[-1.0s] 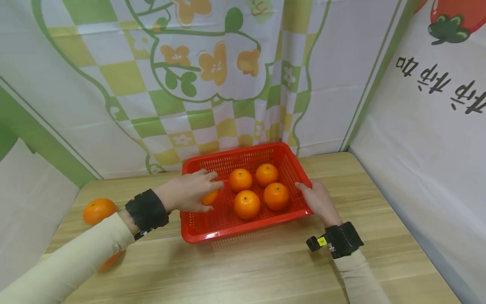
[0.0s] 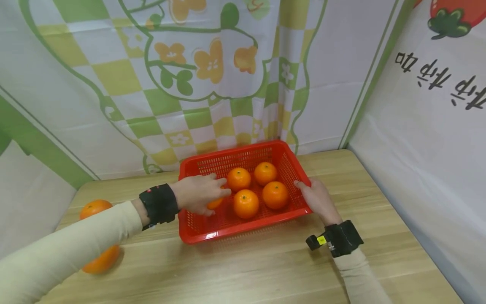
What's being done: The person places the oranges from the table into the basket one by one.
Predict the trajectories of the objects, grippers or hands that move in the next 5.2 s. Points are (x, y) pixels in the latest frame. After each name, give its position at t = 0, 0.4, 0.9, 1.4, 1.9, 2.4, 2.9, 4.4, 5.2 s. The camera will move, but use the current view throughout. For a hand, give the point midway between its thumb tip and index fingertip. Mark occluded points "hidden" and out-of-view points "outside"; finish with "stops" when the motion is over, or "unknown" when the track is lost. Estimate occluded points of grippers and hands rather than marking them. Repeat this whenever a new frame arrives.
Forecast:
orange: (213, 199) (214, 203) (215, 207) stops
left hand: (215, 204) (216, 209) (216, 214) (214, 218) (216, 220) (220, 217) (220, 216) (207, 200) (186, 189)

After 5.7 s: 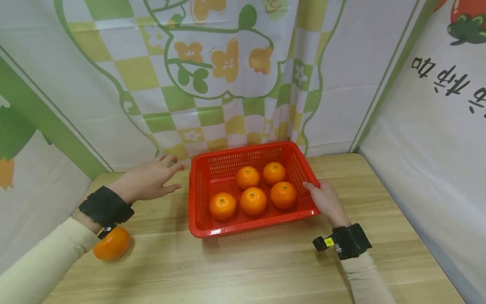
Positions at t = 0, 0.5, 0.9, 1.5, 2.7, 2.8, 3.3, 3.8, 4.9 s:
left hand: (178, 178) (162, 181) (146, 189) (138, 204) (131, 233) (131, 233) (129, 239) (132, 241) (128, 242)

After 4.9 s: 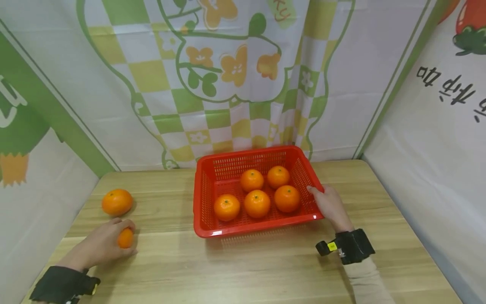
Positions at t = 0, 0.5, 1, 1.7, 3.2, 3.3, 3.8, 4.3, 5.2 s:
orange: (118, 241) (120, 240) (123, 237) (134, 224) (173, 197) (176, 196) (187, 194) (196, 188) (208, 177)
left hand: (133, 240) (133, 239) (136, 239) (146, 226) (180, 199) (182, 199) (192, 197) (200, 192) (213, 182)

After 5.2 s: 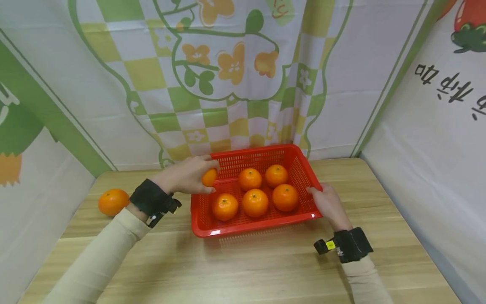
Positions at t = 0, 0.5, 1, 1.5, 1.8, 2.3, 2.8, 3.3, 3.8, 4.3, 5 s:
orange: (206, 177) (218, 175) (225, 174) (228, 177) (227, 179) (227, 181) (227, 183) stops
left hand: (211, 182) (222, 181) (228, 180) (233, 181) (232, 183) (233, 184) (232, 187) (233, 189) (234, 189) (234, 186) (234, 179)

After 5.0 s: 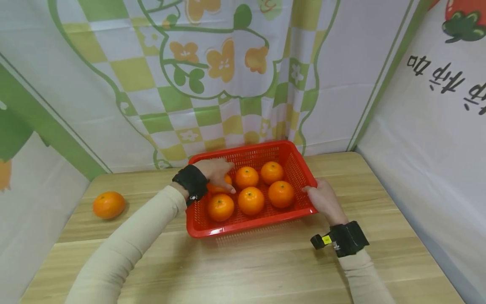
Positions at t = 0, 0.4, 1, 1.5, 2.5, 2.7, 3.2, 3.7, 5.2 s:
left hand: (229, 178) (226, 175) (220, 173) (210, 173) (179, 170) (177, 172) (169, 179) (153, 185) (122, 196)

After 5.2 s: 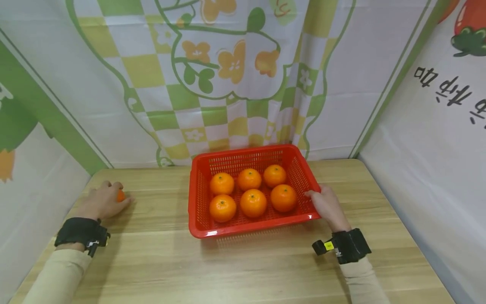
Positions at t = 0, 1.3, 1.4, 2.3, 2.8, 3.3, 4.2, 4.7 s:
orange: (111, 198) (111, 199) (111, 199) (119, 199) (122, 196) (129, 191) (148, 179) (156, 178)
left hand: (124, 192) (124, 194) (124, 194) (132, 194) (135, 192) (140, 188) (158, 180) (166, 180)

